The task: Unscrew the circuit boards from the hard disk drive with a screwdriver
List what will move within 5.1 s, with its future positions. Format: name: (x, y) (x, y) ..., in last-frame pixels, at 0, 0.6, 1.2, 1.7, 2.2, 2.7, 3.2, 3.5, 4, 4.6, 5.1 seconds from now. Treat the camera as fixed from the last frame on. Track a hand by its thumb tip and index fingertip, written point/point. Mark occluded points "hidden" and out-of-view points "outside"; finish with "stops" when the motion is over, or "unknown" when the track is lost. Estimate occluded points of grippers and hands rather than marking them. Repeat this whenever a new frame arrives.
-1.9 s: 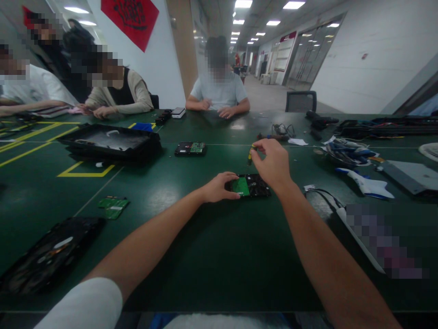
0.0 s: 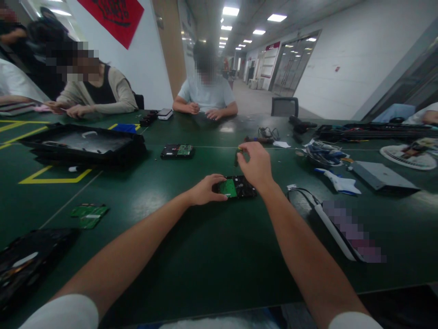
yellow and black screwdriver: (237, 158) (241, 153) (256, 143) (274, 189) hidden hidden hidden hidden hidden (258, 187) (241, 157)
right hand: (241, 153)/(238, 149) (238, 154)/(241, 150) (250, 144)/(254, 134) (261, 167)/(260, 166) (254, 173)/(254, 172) (254, 173)/(254, 173) (240, 168)/(240, 169) (226, 180)/(227, 181) (226, 180)/(226, 184) (244, 165)/(239, 160) (234, 159)/(239, 149)

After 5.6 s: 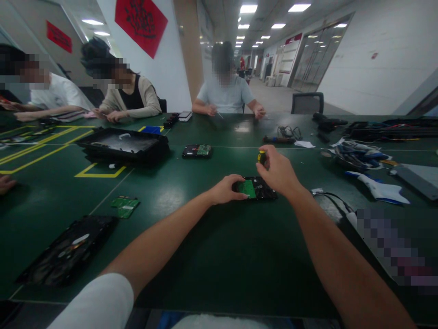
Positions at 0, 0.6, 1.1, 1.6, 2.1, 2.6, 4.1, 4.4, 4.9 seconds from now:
left hand: (247, 197)/(246, 180) (247, 198)/(246, 180) (247, 198)/(246, 180) (247, 198)/(246, 180) (247, 197)/(247, 180) (247, 198)/(247, 180) (247, 198)/(247, 180) (247, 198)/(247, 179) (243, 206)/(244, 178)
right hand: (259, 164)/(259, 150) (255, 161)/(259, 147) (251, 164)/(254, 152) (251, 165)/(254, 152) (251, 166)/(253, 152) stops

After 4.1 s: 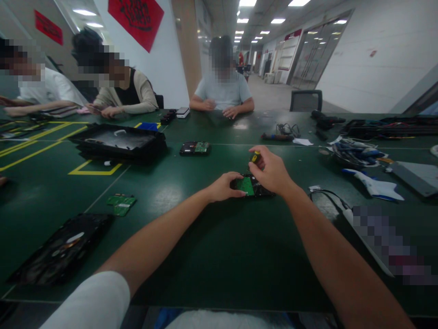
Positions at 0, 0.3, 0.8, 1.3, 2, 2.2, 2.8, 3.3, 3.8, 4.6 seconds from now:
left hand: (245, 195)/(245, 177) (245, 195)/(245, 176) (241, 203)/(242, 175) (242, 201)/(243, 177) stops
right hand: (251, 164)/(250, 152) (251, 164)/(250, 152) (251, 164)/(250, 152) (251, 164)/(250, 152) (251, 163)/(251, 151) (251, 163)/(250, 152) (249, 164)/(248, 150) (251, 162)/(247, 146) (251, 163)/(249, 149) (252, 160)/(250, 143)

